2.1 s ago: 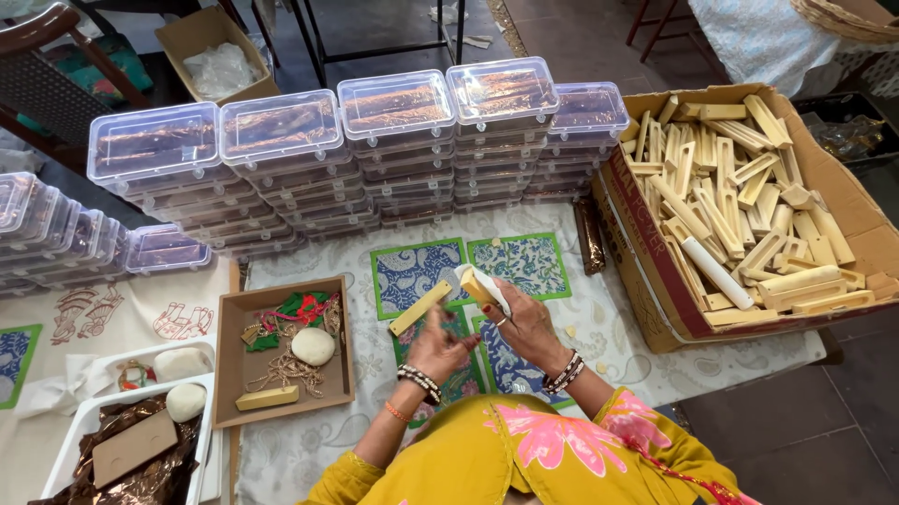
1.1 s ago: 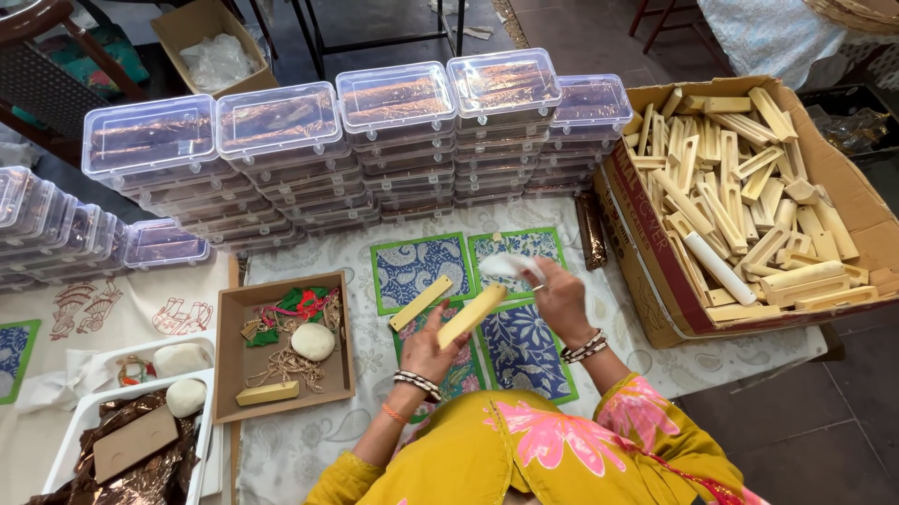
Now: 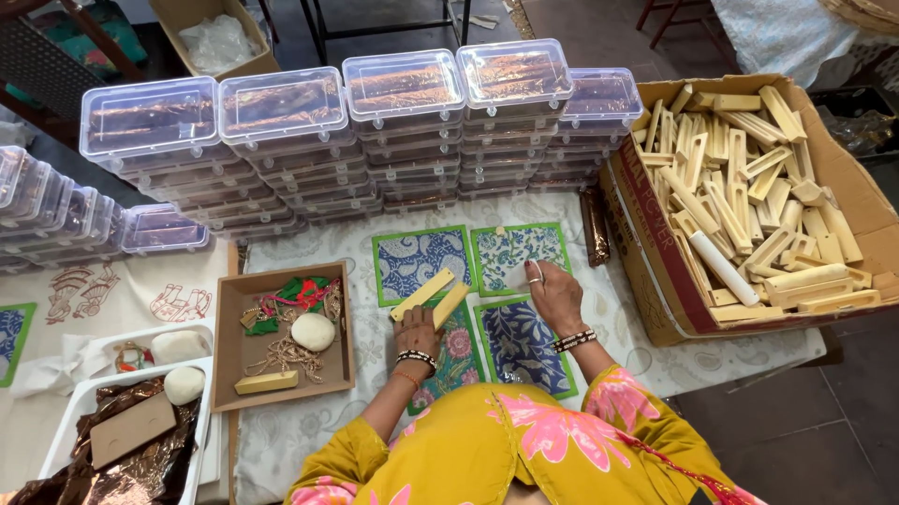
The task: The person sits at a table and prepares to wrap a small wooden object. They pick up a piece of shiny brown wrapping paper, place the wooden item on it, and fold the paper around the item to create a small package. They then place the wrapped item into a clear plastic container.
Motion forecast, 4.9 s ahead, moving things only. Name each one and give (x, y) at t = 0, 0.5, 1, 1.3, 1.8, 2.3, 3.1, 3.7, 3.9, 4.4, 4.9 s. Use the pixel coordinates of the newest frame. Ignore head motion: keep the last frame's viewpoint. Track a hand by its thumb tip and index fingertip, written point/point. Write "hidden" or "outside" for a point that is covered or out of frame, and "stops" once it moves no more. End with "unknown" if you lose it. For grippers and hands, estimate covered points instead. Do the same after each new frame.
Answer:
wooden incense holder: (447, 306) (440, 301) (494, 288) (484, 316) (504, 302) (477, 304) (477, 260) (478, 263) (475, 255) (477, 315) (468, 290)
white wiping cloth: (532, 272) (513, 298) (465, 295) (497, 268) (450, 310) (507, 261) (536, 206) (514, 239) (477, 265) (486, 303) (527, 259)
left hand: (445, 327)/(433, 312) (420, 308)/(411, 298) (469, 308)/(470, 304) (468, 314)/(470, 311) (473, 331)/(468, 325) (471, 324)/(459, 308) (482, 300)/(465, 280) (465, 276)/(467, 279) (472, 290)/(466, 281) (485, 327)/(480, 279) (466, 318)/(448, 297)
right hand: (531, 264)/(534, 274) (526, 278)/(524, 287) (468, 297)/(468, 293) (509, 260)/(512, 272) (459, 309)/(467, 304) (508, 259)/(511, 266) (549, 199)/(538, 206) (537, 216)/(504, 235) (477, 264)/(469, 259) (477, 301)/(484, 294) (541, 252)/(548, 262)

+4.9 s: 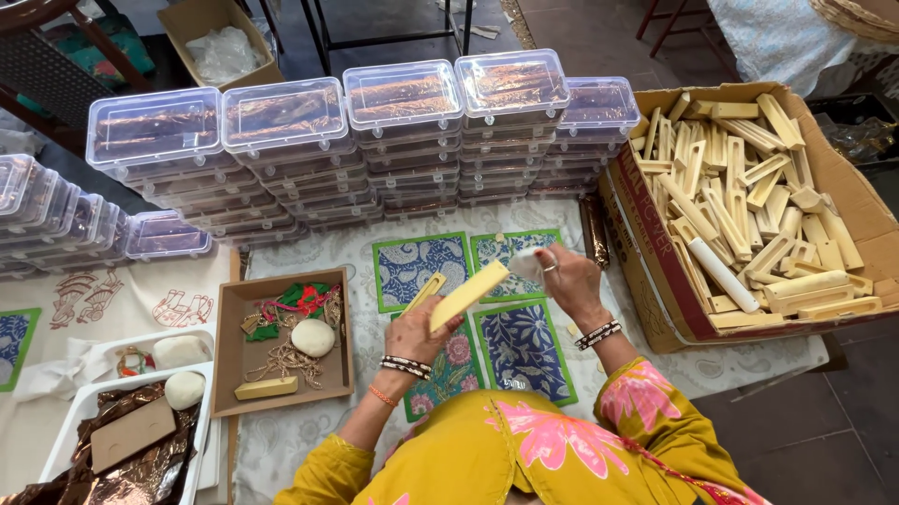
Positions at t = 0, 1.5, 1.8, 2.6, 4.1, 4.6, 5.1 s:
wooden incense holder: (468, 295) (483, 305) (480, 274) (475, 339) (491, 299) (466, 297) (445, 299)
white wiping cloth: (527, 264) (499, 254) (464, 281) (475, 320) (475, 298) (491, 286) (448, 294)
left hand: (465, 322)/(448, 302) (489, 344)/(463, 321) (495, 328)/(468, 305) (478, 353)/(474, 306) (486, 331)/(469, 304) (452, 294)/(446, 294) (460, 305)/(449, 292)
right hand: (540, 257)/(548, 267) (521, 243)/(506, 259) (483, 280)/(468, 281) (472, 327)/(487, 321) (493, 286)/(481, 284) (494, 286)/(501, 291) (455, 315)/(458, 294)

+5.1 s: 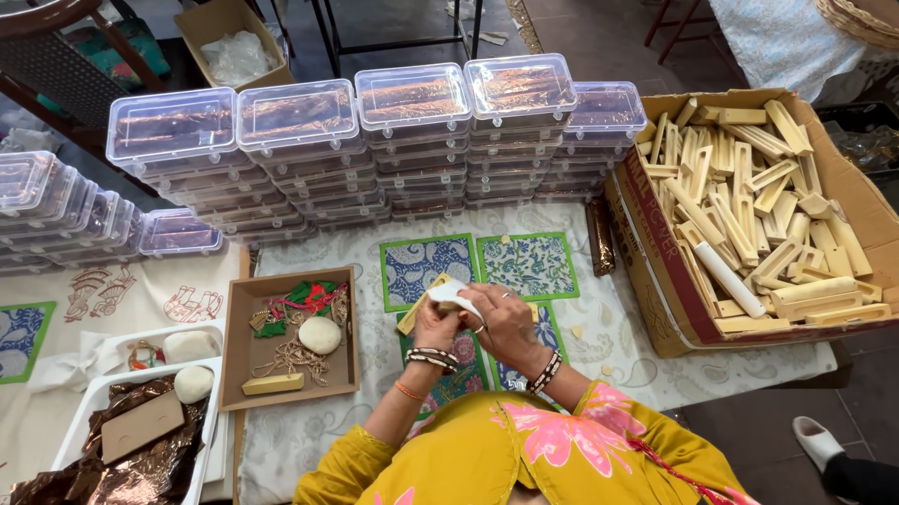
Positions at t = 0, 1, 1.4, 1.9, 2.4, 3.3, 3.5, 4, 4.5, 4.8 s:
wooden incense holder: (449, 299) (497, 284) (488, 311) (482, 323) (433, 294) (514, 249) (522, 263) (514, 274) (534, 262) (526, 235)
wooden incense holder: (419, 307) (419, 307) (419, 307) (419, 307) (429, 285) (506, 252) (515, 268) (516, 292) (561, 269) (577, 222)
white wiping cloth: (452, 293) (447, 321) (524, 256) (495, 283) (544, 289) (514, 289) stops
left hand: (464, 306)/(453, 293) (494, 348)/(482, 331) (477, 351)/(479, 336) (478, 346)/(476, 334) (426, 314)/(411, 298) (481, 259)/(484, 257) (488, 259)/(493, 240) (495, 270)/(504, 252) (499, 274)/(501, 255) (524, 254)/(494, 201)
right hand: (459, 314)/(462, 294) (462, 314)/(461, 304) (535, 253)/(529, 270) (505, 274)/(512, 286) (545, 314)/(551, 301) (505, 268)/(498, 254) (508, 286)/(506, 263) (503, 303)/(507, 278) (520, 285)/(523, 267) (529, 258)/(537, 231)

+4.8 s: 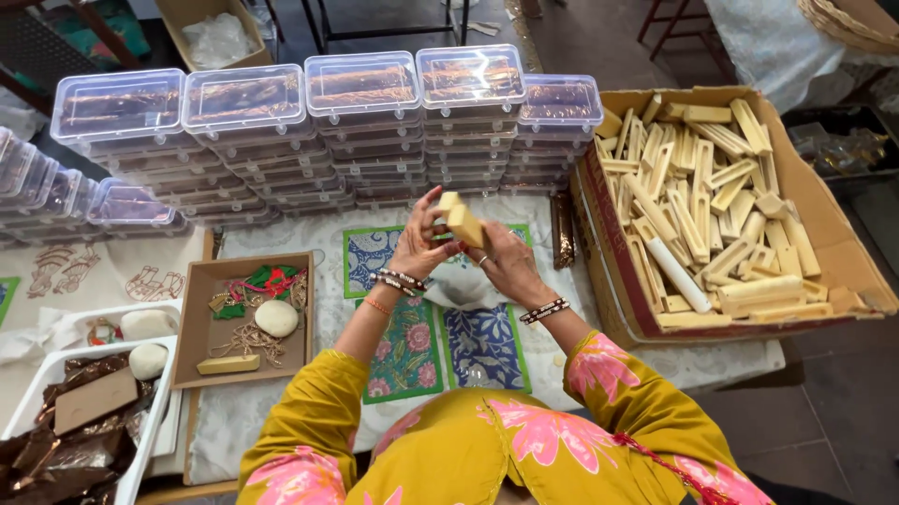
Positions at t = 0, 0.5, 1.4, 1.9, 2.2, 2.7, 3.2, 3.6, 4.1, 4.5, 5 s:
wooden incense holder: (466, 226) (463, 219) (473, 237) (462, 240) (429, 225) (443, 209) (422, 226) (429, 247) stops
wooden incense holder: (451, 210) (460, 205) (474, 228) (464, 231) (428, 216) (441, 199) (423, 216) (428, 239) stops
shiny brown wrapping sheet: hidden hidden hidden hidden hidden hidden hidden hidden hidden (13, 456) (60, 365)
left hand: (463, 245)/(439, 190) (452, 219)/(436, 195) (401, 260)/(395, 249) (372, 277)/(364, 269) (421, 223)/(408, 212) (417, 204)/(414, 204) (369, 241)/(354, 228) (252, 330)/(245, 319) (8, 498)/(7, 498) (1, 450)/outside (46, 392)/(39, 394)
right hand: (468, 249)/(477, 222) (474, 240)/(474, 190) (499, 243)/(494, 229) (488, 248)/(480, 226) (464, 221)/(444, 201) (476, 175)/(463, 166) (443, 232)/(440, 212) (448, 253)/(451, 238) stops

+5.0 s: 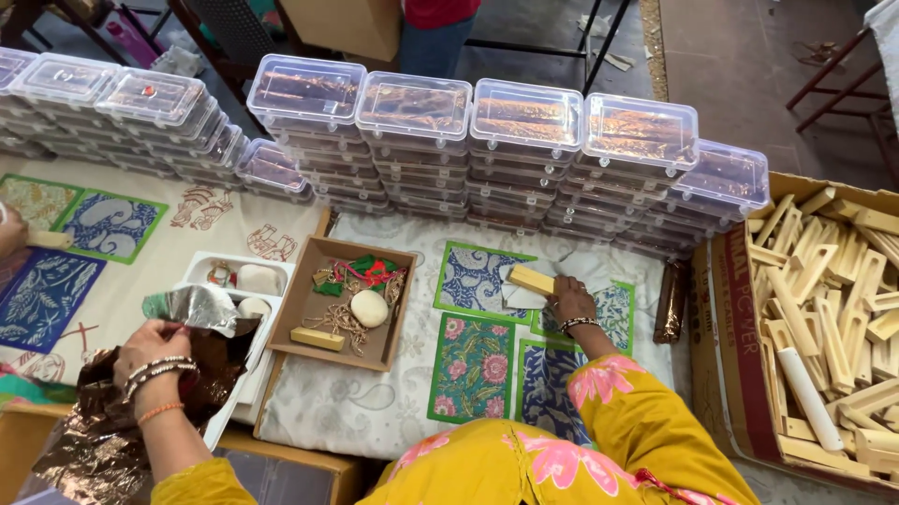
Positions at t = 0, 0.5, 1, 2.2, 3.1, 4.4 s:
wooden incense holder: (531, 282) (533, 283) (594, 292) (781, 333) (835, 317) (565, 277)
wooden incense holder: (535, 275) (537, 277) (603, 289) (791, 335) (841, 321) (569, 280)
white wiping cloth: (524, 293) (524, 293) (574, 300) (751, 338) (782, 365) (807, 378)
shiny brown wrapping sheet: (201, 309) (160, 207) (440, 240) (495, 267) (491, 234) (531, 277)
left hand: (187, 330)/(180, 330) (220, 263)/(218, 261) (476, 275)/(477, 271) (495, 326)/(501, 319) (498, 294)/(498, 284) (527, 297)/(523, 294)
right hand: (550, 296)/(559, 277) (551, 298)/(560, 281) (604, 316)/(616, 307) (774, 359)/(793, 361) (828, 330)/(819, 329) (570, 287)/(558, 286)

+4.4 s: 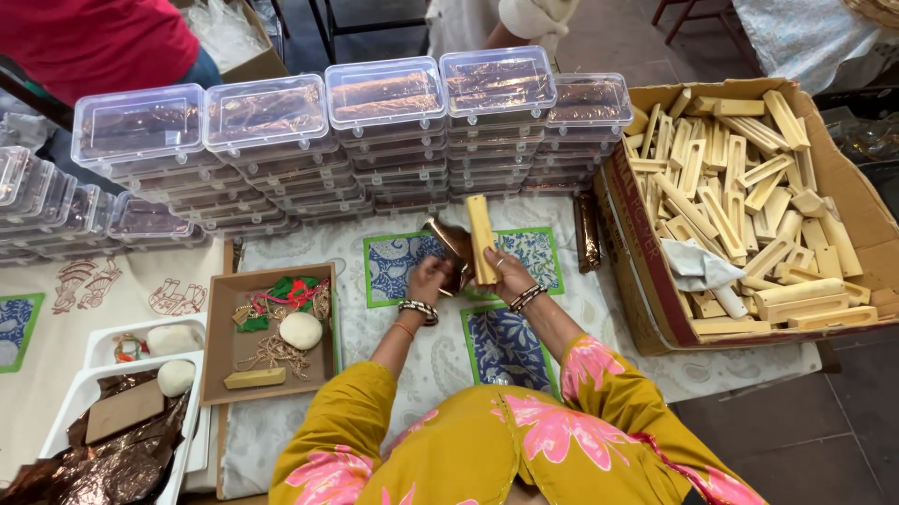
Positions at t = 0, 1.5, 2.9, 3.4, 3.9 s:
wooden incense holder: (480, 240) (520, 259) (498, 240) (512, 240) (509, 249)
wooden incense holder: (485, 241) (516, 261) (505, 240) (519, 241) (504, 251)
shiny brown wrapping sheet: (451, 250) (484, 264) (458, 251) (432, 230) (381, 238)
green mat with pink flowers: hidden (344, 278) (431, 336) stops
left hand: (454, 269)/(450, 268) (357, 287)/(344, 272) (431, 265)/(418, 256) (426, 249)/(422, 232) (446, 254)/(442, 252)
right hand: (487, 248)/(477, 250) (524, 263)/(512, 267) (509, 248)/(493, 250) (521, 247)/(500, 250) (516, 255)/(496, 260)

